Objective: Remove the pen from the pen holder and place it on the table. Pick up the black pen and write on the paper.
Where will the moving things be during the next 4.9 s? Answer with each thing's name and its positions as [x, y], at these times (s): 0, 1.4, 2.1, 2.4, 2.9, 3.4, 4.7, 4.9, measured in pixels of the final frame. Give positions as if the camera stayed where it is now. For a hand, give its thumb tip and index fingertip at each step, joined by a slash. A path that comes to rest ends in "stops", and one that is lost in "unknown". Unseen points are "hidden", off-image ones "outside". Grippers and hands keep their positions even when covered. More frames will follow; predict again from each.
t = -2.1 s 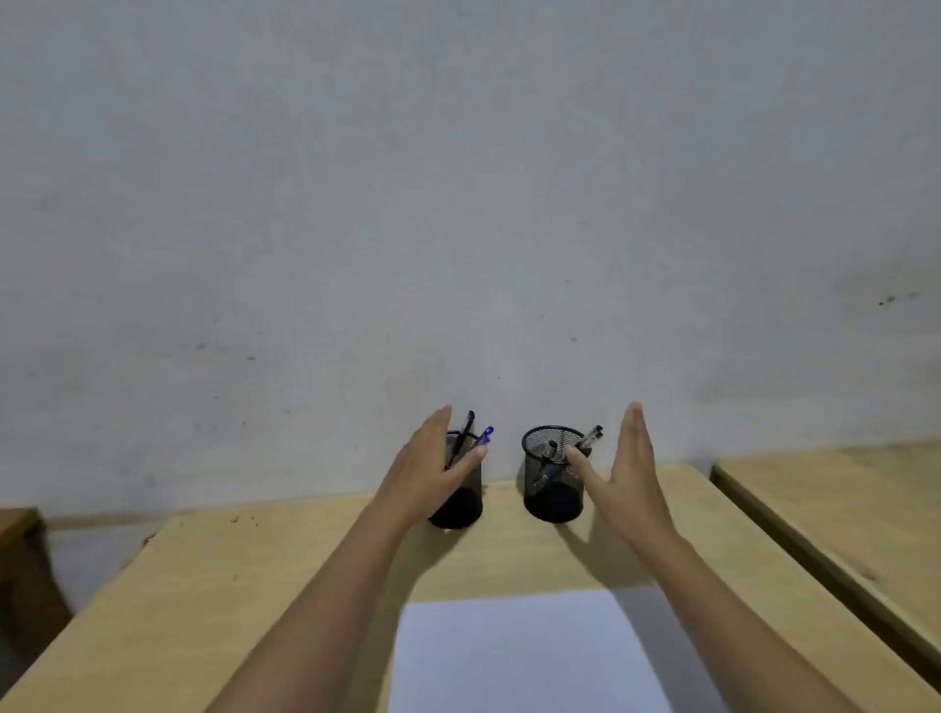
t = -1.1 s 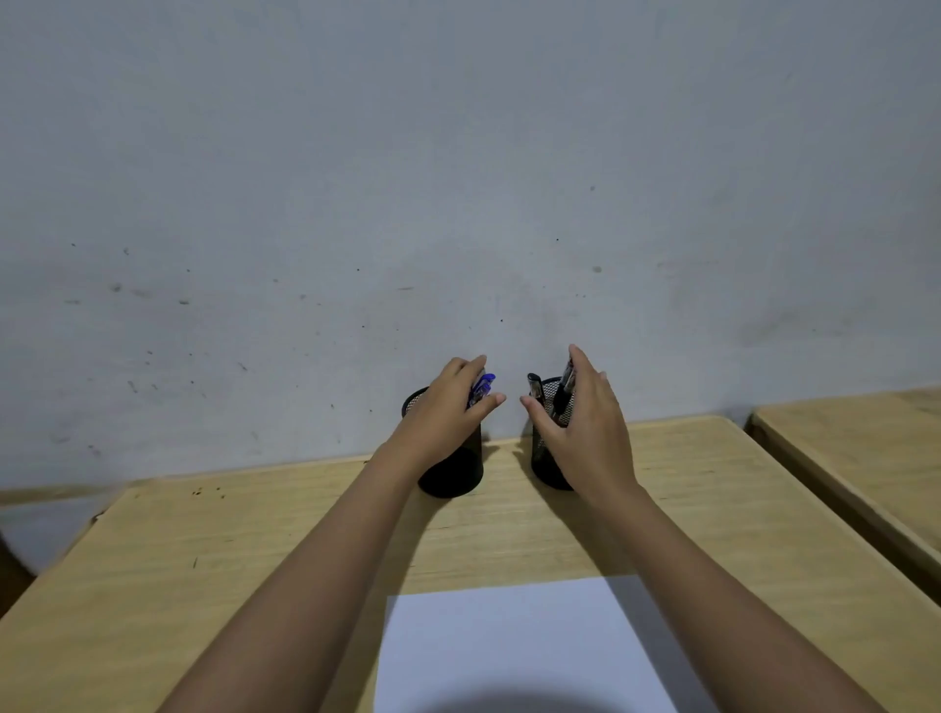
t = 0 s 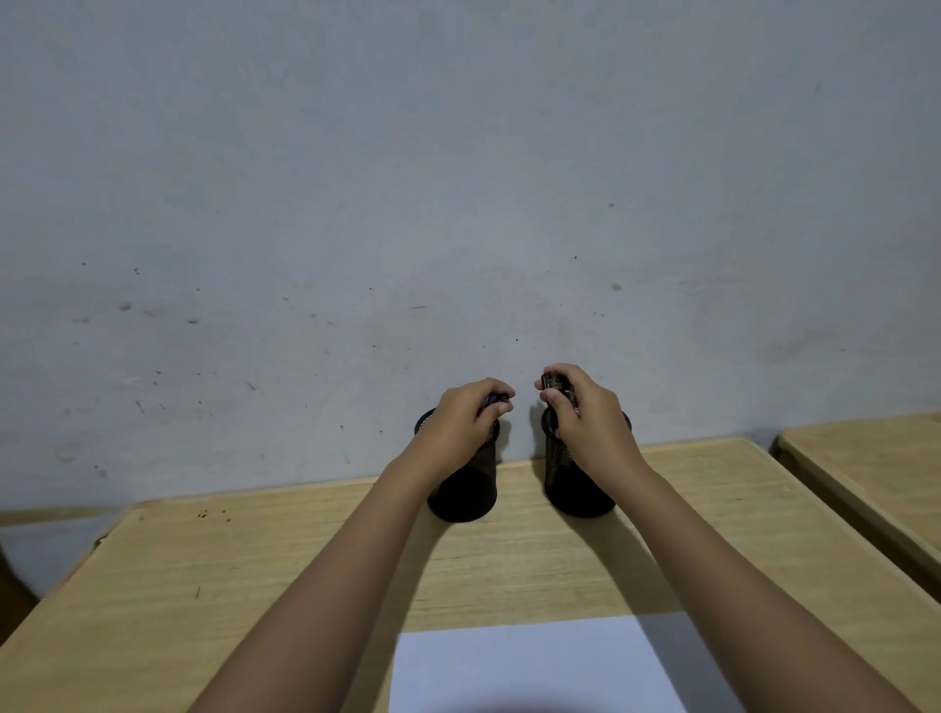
black pen: hidden [433, 367] [400, 535] [393, 570] [393, 577] [394, 604] [382, 564] [394, 562]
blue pen: [493, 401] [420, 364] [387, 547] [384, 558] [379, 559] stops
blue pen: hidden [406, 364] [386, 542] [388, 550] [381, 552] [371, 549] stops
bunch of black pens: [557, 391] [584, 331] [611, 528] stops
left hand: [506, 399]/[515, 391] [455, 269]/[471, 242] [468, 524]/[479, 510] [475, 545]/[476, 528] [474, 550]/[471, 531] [360, 605]/[356, 555] [339, 619]/[359, 647] [342, 614]/[356, 637]
right hand: [550, 386]/[541, 372] [582, 278]/[564, 260] [533, 546]/[526, 533] [531, 557]/[526, 532] [533, 556]/[528, 532] [446, 557]/[436, 530] [383, 556]/[381, 561] [392, 552]/[387, 554]

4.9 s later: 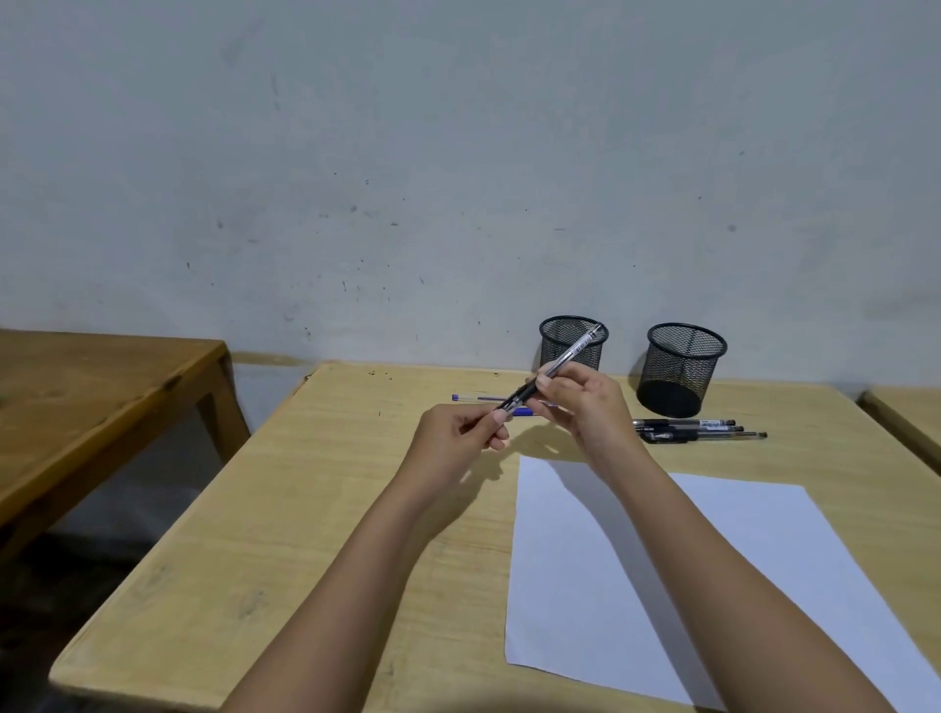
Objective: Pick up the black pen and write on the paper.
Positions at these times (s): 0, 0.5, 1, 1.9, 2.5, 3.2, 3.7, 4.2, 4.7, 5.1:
black pen: [550, 370] [674, 349] [589, 412] [588, 431] [588, 427] [577, 434] [583, 429] stops
black pen cap: [501, 410] [433, 402] [460, 439] stops
left hand: [500, 413]/[513, 422] [428, 421]/[445, 424] [453, 441]/[449, 421] [458, 442]/[461, 431] [532, 509]/[525, 457] stops
right hand: [537, 380]/[536, 379] [648, 355]/[647, 351] [556, 418]/[566, 414] [547, 426]/[548, 423] [544, 432]/[551, 426] [530, 438]/[559, 439] [539, 448]/[561, 440] [535, 447]/[559, 441] [537, 450]/[551, 446] [537, 449]/[563, 442]

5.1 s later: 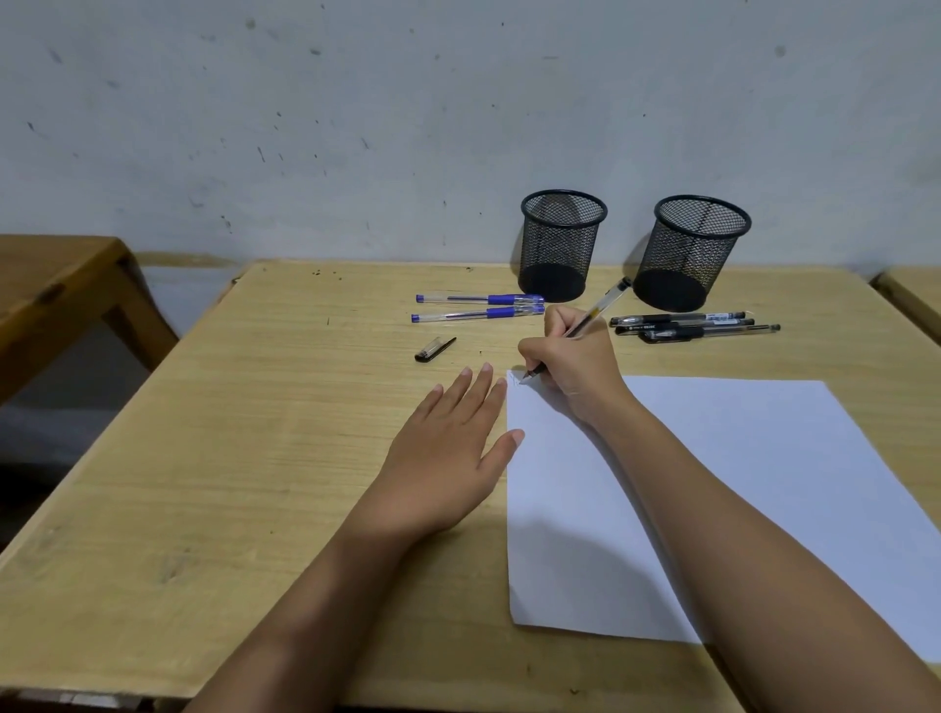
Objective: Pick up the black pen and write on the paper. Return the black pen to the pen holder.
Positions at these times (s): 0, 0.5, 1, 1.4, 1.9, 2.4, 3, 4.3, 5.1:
black pen: [578, 328] [585, 327] [590, 327] [588, 311] [617, 319] [607, 307] [608, 305] [582, 272] [604, 189]
black pen cap: [435, 350] [435, 350] [435, 350] [435, 350] [435, 350] [444, 346] [518, 328] [551, 199] [624, 161]
left hand: [516, 423]/[506, 364] [516, 422]/[506, 363] [515, 423]/[505, 364] [520, 428]/[502, 368] [525, 433]/[495, 375] [443, 345]/[437, 352] [509, 346]/[510, 324] [549, 203]/[550, 181] [575, 234]/[562, 191]
right hand: [521, 356]/[553, 347] [525, 354]/[555, 348] [529, 351]/[565, 345] [529, 315]/[548, 311] [558, 321]/[579, 321] [547, 316]/[571, 311] [545, 320]/[561, 314] [575, 309]/[582, 289] [579, 198]/[579, 199]

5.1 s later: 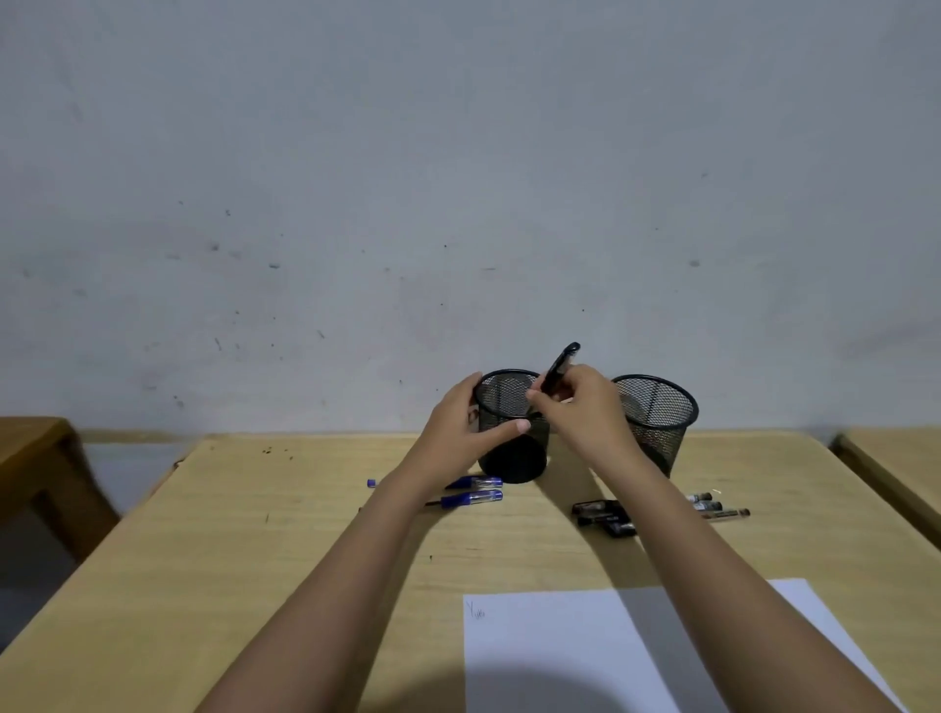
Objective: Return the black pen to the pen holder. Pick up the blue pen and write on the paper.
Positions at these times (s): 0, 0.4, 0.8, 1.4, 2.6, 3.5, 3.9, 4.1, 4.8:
black pen: [551, 379] [542, 402] [544, 406] [534, 418] stops
blue pen: [445, 501] [445, 501] [445, 501] [445, 501] [416, 512] [546, 527] [551, 544] [731, 540] [614, 540]
black pen cap: [568, 356] [559, 379] [561, 384] [555, 397] stops
blue pen cap: hidden hidden hidden hidden hidden [451, 536] [454, 552] [261, 503] [427, 553]
left hand: [526, 424]/[509, 386] [527, 422]/[502, 377] [520, 419]/[499, 380] [524, 417]/[484, 387] [440, 599]/[417, 532] [459, 544]/[460, 519] [449, 556]/[458, 542] [263, 511]/[266, 493] [429, 556]/[427, 545]
right hand: [529, 386]/[529, 386] [531, 391]/[535, 382] [539, 390]/[540, 384] [606, 461]/[599, 450] [443, 498]/[441, 497] [498, 539]/[516, 530] [502, 559]/[511, 536] [678, 524]/[680, 509] [542, 537]/[553, 534]

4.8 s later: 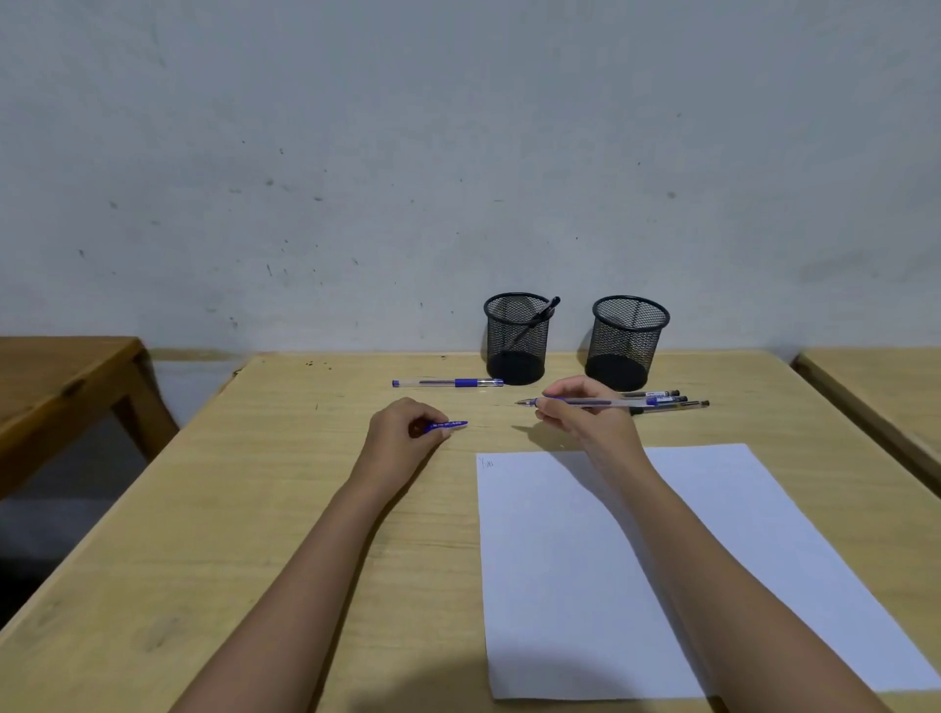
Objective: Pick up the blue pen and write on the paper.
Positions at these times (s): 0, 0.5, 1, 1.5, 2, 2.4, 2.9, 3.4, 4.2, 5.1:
blue pen: [593, 401] [569, 412] [537, 430] [547, 433] [549, 417] [547, 418] [548, 415] [550, 415] [551, 423] [561, 386]
left hand: [448, 428]/[447, 421] [447, 424]/[447, 406] [488, 507]/[471, 447] [486, 509]/[474, 447] [486, 506]/[473, 446] [486, 506]/[473, 446] [487, 506]/[472, 446] [487, 506]/[472, 446] [488, 508]/[473, 445] [440, 411]/[431, 410]
right hand: [537, 404]/[546, 399] [513, 420]/[531, 414] [483, 439]/[501, 430] [498, 445]/[525, 442] [501, 441]/[530, 432] [500, 440]/[531, 432] [503, 442]/[530, 433] [505, 444]/[534, 433] [498, 428]/[525, 425] [515, 389]/[529, 385]

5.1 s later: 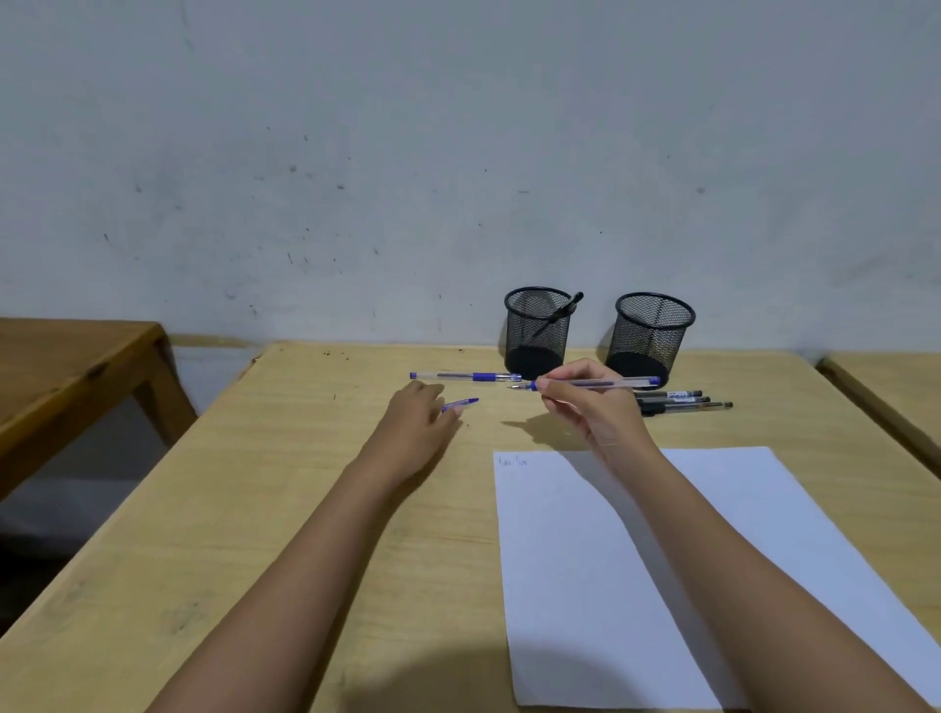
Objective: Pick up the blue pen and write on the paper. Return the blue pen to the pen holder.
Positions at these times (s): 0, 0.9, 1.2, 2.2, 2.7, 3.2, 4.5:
blue pen: [585, 384] [591, 386] [577, 384] [533, 344] [608, 278] [599, 275] [560, 307]
blue pen cap: [459, 404] [493, 387] [509, 388] [513, 287] [647, 260] [633, 263] [577, 291]
left hand: [459, 405]/[449, 404] [494, 398]/[498, 383] [504, 400]/[512, 382] [511, 281]/[516, 272] [546, 323]/[525, 303] [542, 321]/[529, 288] [525, 317]/[493, 290]
right hand: [536, 385]/[551, 382] [540, 386]/[554, 386] [532, 385]/[540, 385] [529, 368]/[534, 357] [581, 281]/[595, 272] [579, 277]/[582, 272] [579, 294]/[585, 280]

